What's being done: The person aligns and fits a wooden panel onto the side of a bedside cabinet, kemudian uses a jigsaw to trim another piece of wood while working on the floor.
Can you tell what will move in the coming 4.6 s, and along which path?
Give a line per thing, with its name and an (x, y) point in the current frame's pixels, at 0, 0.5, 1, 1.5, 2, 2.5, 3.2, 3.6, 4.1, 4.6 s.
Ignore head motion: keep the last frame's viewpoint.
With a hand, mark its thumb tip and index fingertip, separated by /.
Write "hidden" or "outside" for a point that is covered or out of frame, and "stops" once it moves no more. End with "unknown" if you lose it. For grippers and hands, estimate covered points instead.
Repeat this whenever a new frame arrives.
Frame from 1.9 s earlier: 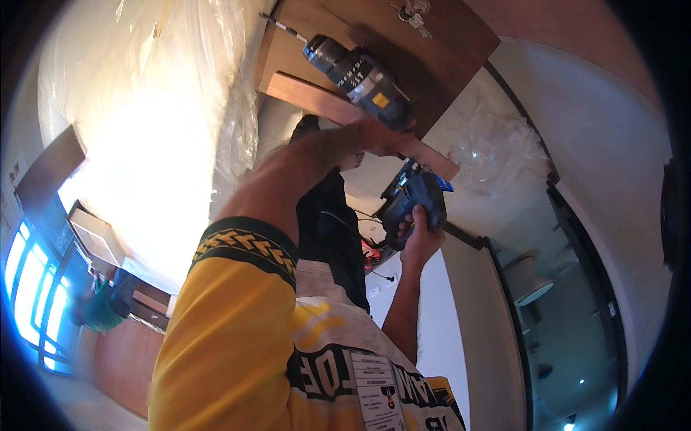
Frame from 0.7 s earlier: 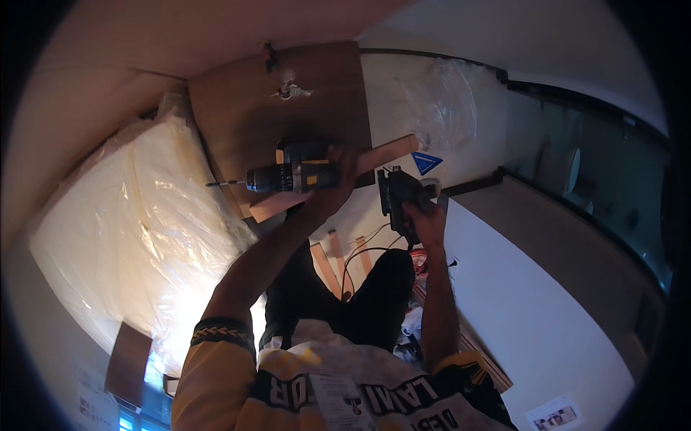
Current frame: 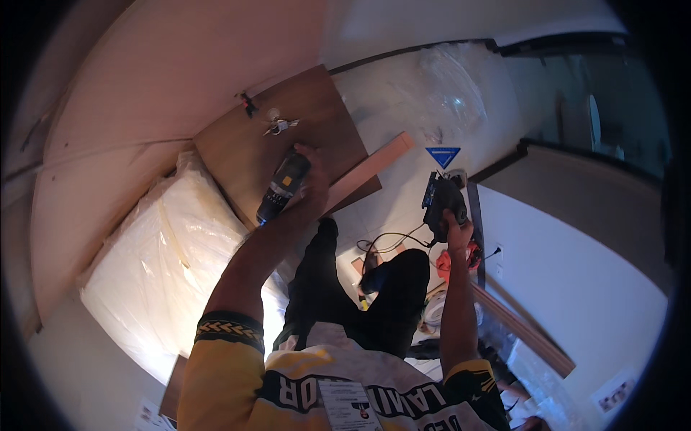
blue corded jigsaw: (444, 205) (441, 227) (422, 233) (448, 180) (447, 196) (433, 249) (426, 256) (499, 265) (437, 243) (430, 254)
cordless drill: (285, 182) (233, 172) stops
narrow plywood strip: (352, 180) (352, 180) (352, 180) (347, 173) (350, 184) (353, 174) (327, 171) stops
left hand: (297, 165)/(300, 145) (269, 163)/(270, 141) (284, 198)/(285, 171) (292, 219)/(289, 197) (282, 245)/(287, 234) (310, 218)/(303, 189) (306, 227)/(306, 207) (341, 300)/(338, 291) (364, 284)/(359, 276) (334, 177)/(332, 154)
right hand: (444, 207)/(444, 209) (434, 240)/(439, 238) (420, 243)/(427, 237) (444, 191)/(445, 186) (443, 206)/(446, 206) (433, 261)/(439, 255) (428, 272)/(432, 259) (479, 266)/(481, 264) (437, 247)/(440, 247) (422, 258)/(426, 259)

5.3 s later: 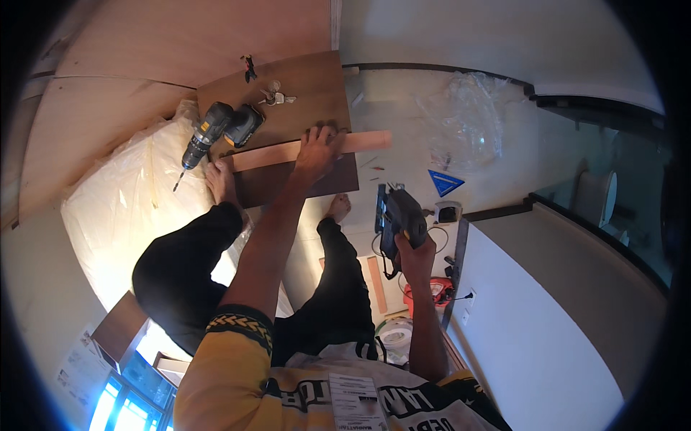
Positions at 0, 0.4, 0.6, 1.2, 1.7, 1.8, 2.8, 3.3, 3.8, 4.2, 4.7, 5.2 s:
blue corded jigsaw: (399, 218) (395, 189) (391, 180) (391, 175) stops
right hand: (399, 237)/(401, 235) (395, 198)/(398, 202) (390, 188)/(394, 191) (393, 180)/(396, 182) (390, 180)/(394, 184) (391, 180)/(395, 185) (391, 176)/(395, 181) (392, 172)/(395, 176) (392, 175)/(394, 181) (393, 177)/(397, 178) (393, 179)/(397, 180) (393, 179)/(395, 183)

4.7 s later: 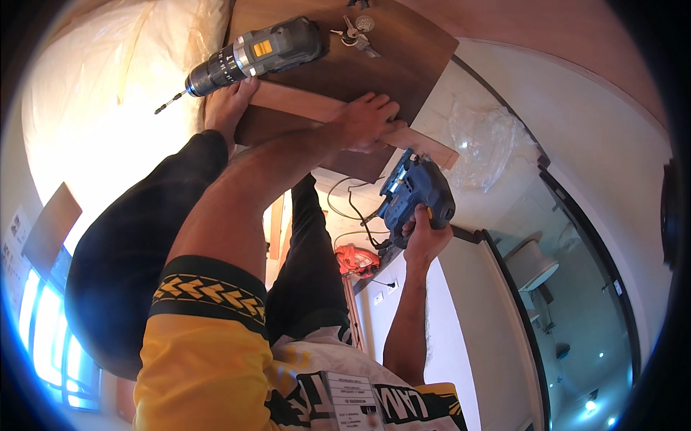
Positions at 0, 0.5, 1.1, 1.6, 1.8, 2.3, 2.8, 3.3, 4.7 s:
narrow plywood strip: (333, 111) (331, 110) (331, 109) (330, 109) (330, 110) (332, 109) (345, 111) (348, 116) (348, 118)
left hand: (380, 142)/(403, 124) (379, 143)/(403, 124) (378, 141)/(402, 123) (378, 141)/(402, 123) (378, 141)/(401, 123) (381, 140)/(404, 122) (410, 105)/(396, 109) (408, 107)/(399, 114) (408, 116)/(402, 120)

